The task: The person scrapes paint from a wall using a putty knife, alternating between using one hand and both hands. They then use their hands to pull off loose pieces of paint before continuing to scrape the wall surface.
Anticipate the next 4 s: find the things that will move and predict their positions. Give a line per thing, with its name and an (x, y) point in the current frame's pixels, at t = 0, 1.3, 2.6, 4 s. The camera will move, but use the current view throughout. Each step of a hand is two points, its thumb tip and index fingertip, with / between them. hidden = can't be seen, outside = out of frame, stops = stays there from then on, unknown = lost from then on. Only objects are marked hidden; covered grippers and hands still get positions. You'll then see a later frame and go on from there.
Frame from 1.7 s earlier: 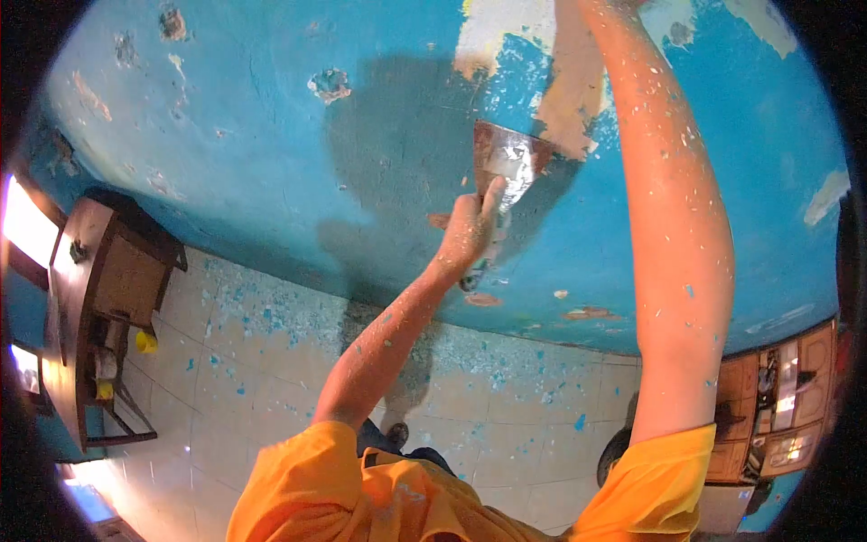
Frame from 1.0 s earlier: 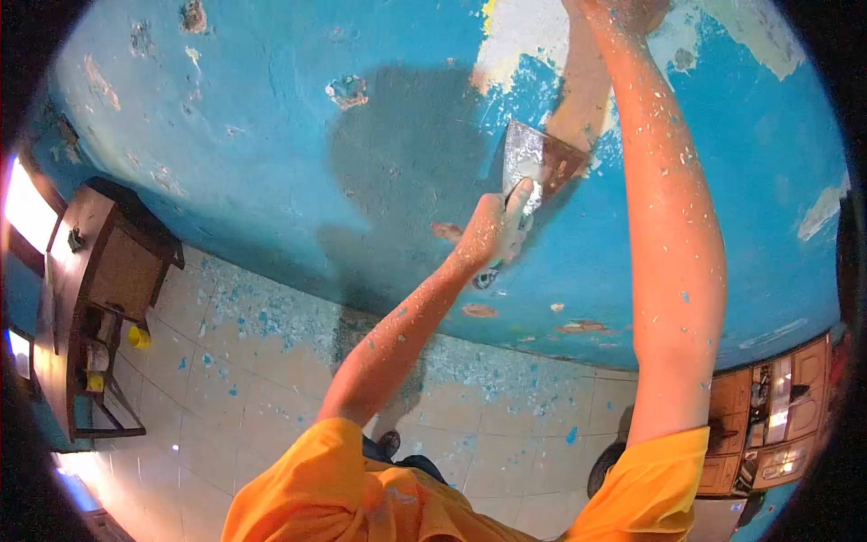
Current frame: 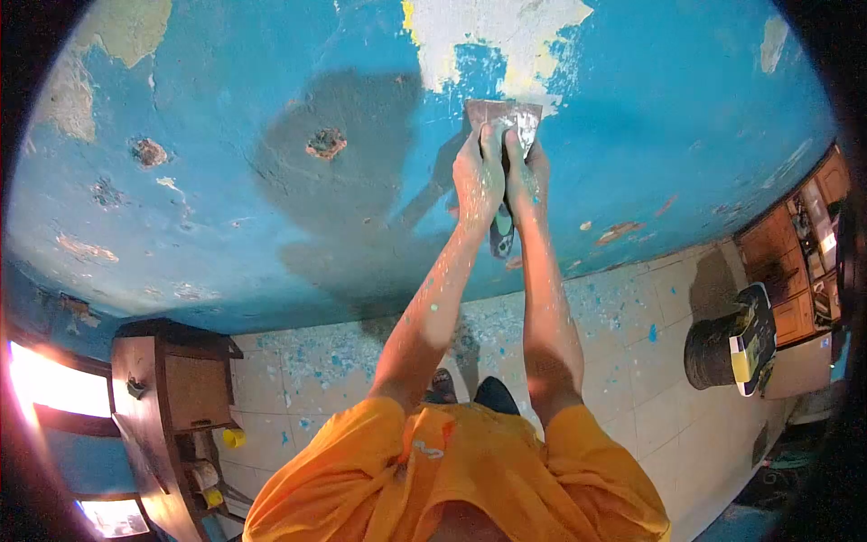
wide metal putty knife with black and green handle: (503, 152) (487, 130) (488, 159) (474, 142)
left hand: (485, 124)/(491, 141) (477, 131)/(489, 150) (487, 152)/(477, 163) (476, 148)/(484, 154)
right hand: (515, 131)/(505, 138) (486, 113)/(479, 133) (488, 128)/(477, 144) (480, 119)/(479, 142)

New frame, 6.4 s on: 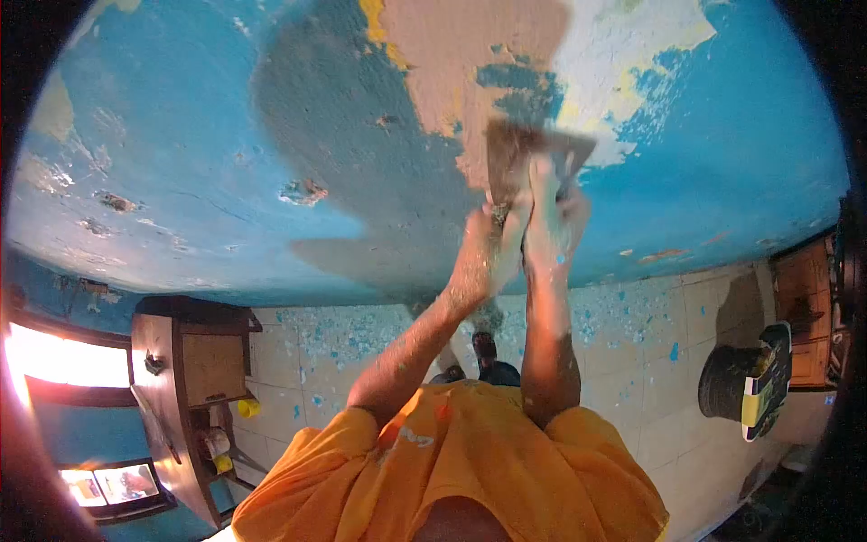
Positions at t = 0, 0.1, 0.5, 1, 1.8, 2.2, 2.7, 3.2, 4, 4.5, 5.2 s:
wide metal putty knife with black and green handle: (528, 190) (527, 217) (531, 222) (533, 212) (533, 234) (522, 194) (533, 187) (543, 180) (539, 202) (527, 165) (521, 221)
left hand: (531, 229)/(526, 204) (530, 223)/(532, 218) (519, 247)/(525, 245) (519, 225)/(519, 237) (522, 246)/(529, 259) (516, 215)/(514, 228) (522, 215)/(526, 241) (530, 202)/(535, 216) (534, 212)/(529, 222) (525, 196)/(533, 216) (518, 220)/(528, 238)
right hand: (538, 172)/(527, 204) (538, 178)/(526, 210) (541, 194)/(525, 199) (542, 177)/(527, 201) (546, 204)/(531, 213) (543, 150)/(525, 177) (547, 160)/(514, 179) (559, 148)/(531, 166) (557, 157)/(543, 180) (540, 128)/(518, 153) (528, 171)/(523, 191)

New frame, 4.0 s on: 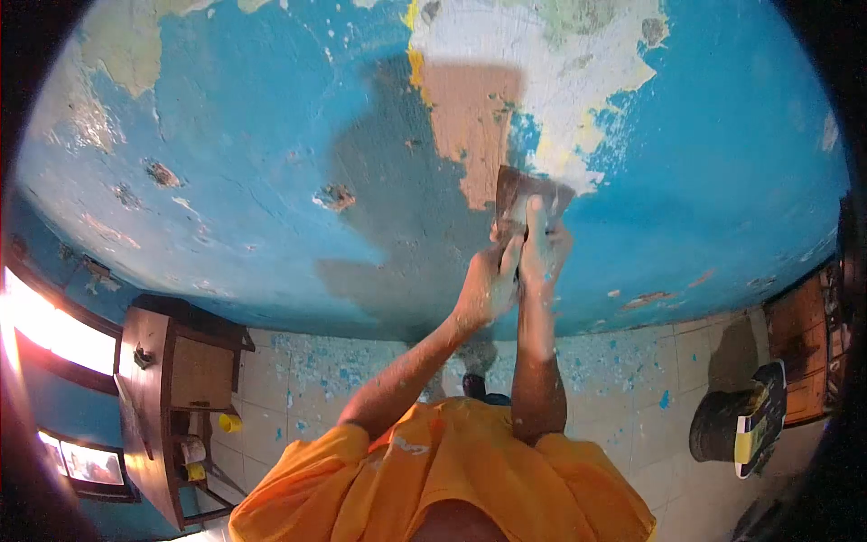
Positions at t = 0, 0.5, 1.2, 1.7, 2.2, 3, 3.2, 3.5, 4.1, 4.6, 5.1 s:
wide metal putty knife with black and green handle: (524, 221) (514, 187) (509, 238) (487, 226) (475, 193) (483, 203) (499, 202) (510, 234) (523, 229) (529, 235) (524, 217)
left hand: (519, 227)/(517, 240) (512, 211)/(520, 234) (507, 234)/(515, 255) (489, 236)/(499, 255) (475, 190)/(484, 197) (483, 233)/(490, 230) (490, 226)/(499, 237) (508, 245)/(517, 256) (524, 237)/(523, 253) (533, 246)/(531, 253) (541, 245)/(522, 224)
right hand: (538, 183)/(529, 205) (522, 156)/(508, 179) (516, 194)/(513, 216) (486, 198)/(486, 216) (476, 165)/(472, 175) (485, 190)/(478, 210) (504, 188)/(492, 214) (513, 212)/(509, 239) (527, 214)/(524, 232) (526, 216)/(527, 212) (517, 204)/(528, 187)

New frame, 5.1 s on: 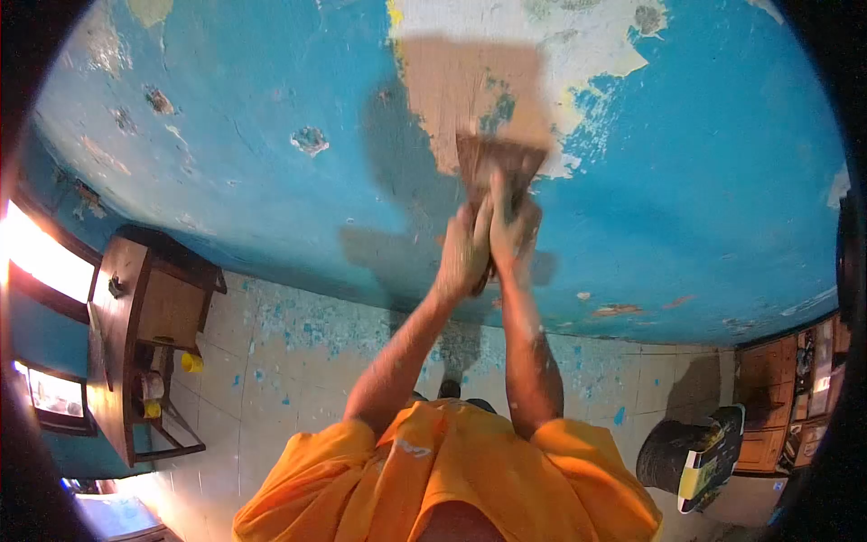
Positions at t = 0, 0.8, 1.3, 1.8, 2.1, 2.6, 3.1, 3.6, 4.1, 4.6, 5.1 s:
wide metal putty knife with black and green handle: (493, 190) (493, 206) (507, 105) (546, 154) (538, 155) (509, 69) (598, 18) outside outside outside outside
left hand: (505, 220)/(491, 197) (490, 219)/(486, 231) (513, 147)/(501, 130) (554, 155)/(550, 123) (549, 170)/(537, 136) (508, 73)/(525, 86) (610, 11)/(655, 41) unknown
right hand: (487, 174)/(504, 161) (494, 196)/(500, 197) (510, 96)/(510, 124) (566, 107)/(550, 141) (553, 105)/(546, 150) (506, 43)/(533, 85) (673, 104)/(675, 96) unknown

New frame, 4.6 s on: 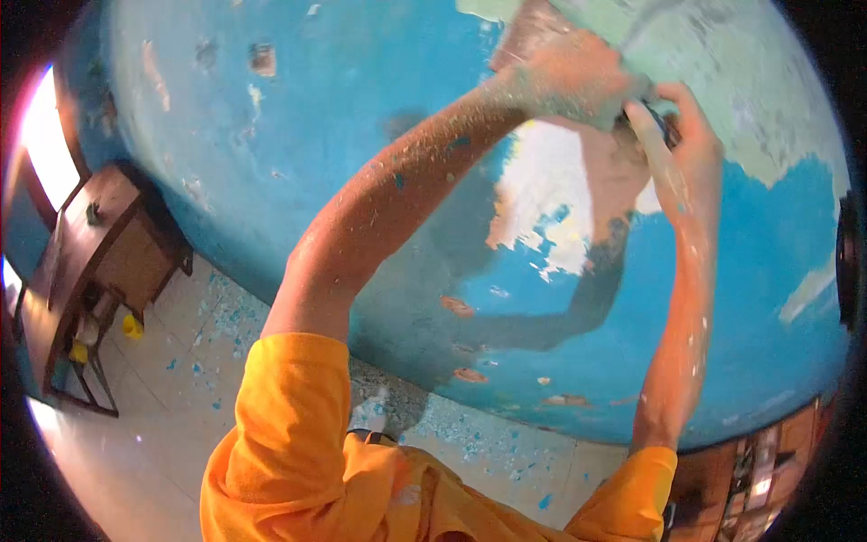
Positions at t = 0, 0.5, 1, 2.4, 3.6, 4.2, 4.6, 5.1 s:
wide metal putty knife with black and green handle: (576, 70) outside outside outside outside outside outside outside
left hand: (622, 121)/(622, 89) (477, 32)/(485, 10) outside outside outside outside outside outside
right hand: (638, 112)/(655, 108) (472, 20)/outside outside outside outside outside outside outside

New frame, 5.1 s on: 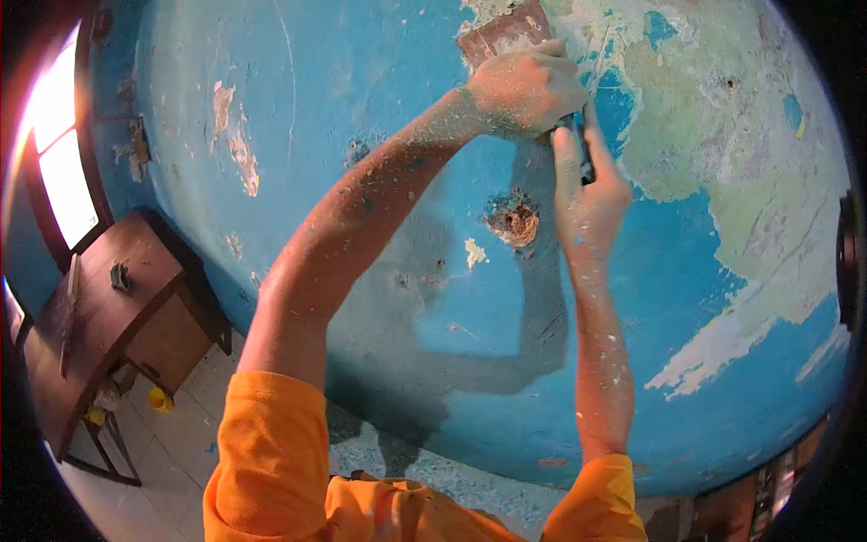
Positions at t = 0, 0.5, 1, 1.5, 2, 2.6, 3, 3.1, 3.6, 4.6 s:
wide metal putty knife with black and green handle: (531, 75) (502, 70) outside outside outside outside outside outside outside outside
left hand: (557, 118)/(568, 97) (454, 111)/(471, 99) (438, 40)/(443, 27) outside outside outside outside outside outside outside
right hand: (560, 129)/(586, 101) (483, 138)/(483, 115) (479, 22)/(517, 14) outside outside outside outside outside outside outside

